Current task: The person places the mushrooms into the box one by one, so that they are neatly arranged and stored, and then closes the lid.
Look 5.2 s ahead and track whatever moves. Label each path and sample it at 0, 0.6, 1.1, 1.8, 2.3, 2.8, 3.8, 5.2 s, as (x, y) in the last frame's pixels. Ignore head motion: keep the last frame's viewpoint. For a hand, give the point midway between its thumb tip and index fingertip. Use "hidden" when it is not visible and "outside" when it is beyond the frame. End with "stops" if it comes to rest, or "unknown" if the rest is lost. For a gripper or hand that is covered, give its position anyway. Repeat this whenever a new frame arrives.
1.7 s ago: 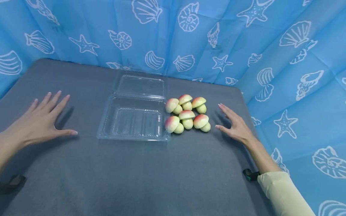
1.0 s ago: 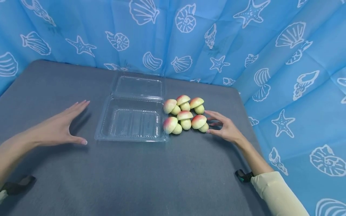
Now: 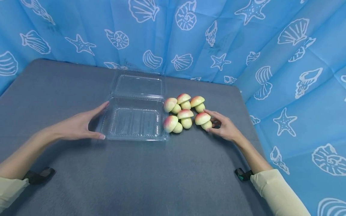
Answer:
yellow toy mushroom with red-tipped cap: (204, 121) (206, 115) (207, 104) (195, 99) (176, 101) (162, 98) (137, 102) (123, 109)
right hand: (209, 120) (211, 114) (211, 104) (199, 99) (180, 99) (166, 98) (141, 101) (127, 109)

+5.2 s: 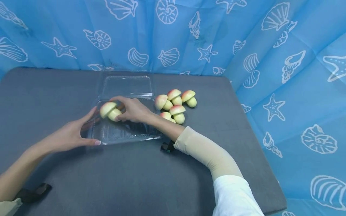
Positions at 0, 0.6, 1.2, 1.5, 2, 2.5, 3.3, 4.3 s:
right hand: (115, 111) (117, 112) (129, 105) (137, 101) (160, 93) (176, 91) (191, 93) (192, 98)

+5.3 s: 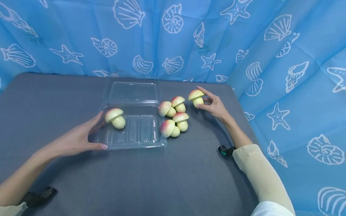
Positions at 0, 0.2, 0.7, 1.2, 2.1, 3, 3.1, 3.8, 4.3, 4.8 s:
yellow toy mushroom with red-tipped cap: (197, 98) (195, 97) (186, 95) (173, 96) (151, 105) (139, 113) (139, 113) (136, 118) stops
right hand: (201, 97) (199, 96) (190, 93) (177, 94) (155, 103) (143, 111) (142, 112) (138, 117) (137, 117) (139, 115)

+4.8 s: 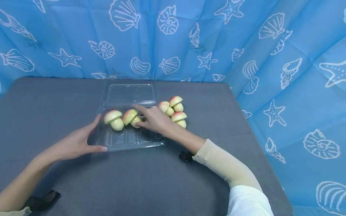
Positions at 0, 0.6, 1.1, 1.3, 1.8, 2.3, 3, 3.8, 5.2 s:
yellow toy mushroom with red-tipped cap: (176, 104) (176, 104) (176, 104) (176, 104) (176, 104) (176, 102) (175, 98) (171, 97) (149, 110)
right hand: (136, 115) (149, 106) (163, 102) (170, 99) (179, 98) (180, 102) (180, 98) (175, 97) (153, 111)

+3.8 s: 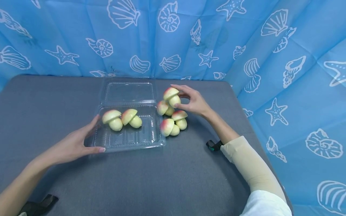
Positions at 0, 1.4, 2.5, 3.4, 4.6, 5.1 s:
yellow toy mushroom with red-tipped cap: (172, 97) (150, 110) (150, 117) (151, 121) stops
right hand: (175, 96) (153, 110) (151, 115) (166, 107) (182, 121) (184, 116)

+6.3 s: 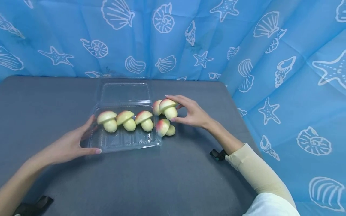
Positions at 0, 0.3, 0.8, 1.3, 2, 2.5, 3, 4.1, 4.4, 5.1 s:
yellow toy mushroom with red-tipped cap: (169, 109) (162, 110) (148, 115) (136, 119) (121, 128) (113, 134) (108, 135) (107, 139) stops
right hand: (172, 109) (166, 110) (152, 114) (139, 119) (125, 128) (117, 134) (113, 135) (113, 136) (118, 134) (132, 126)

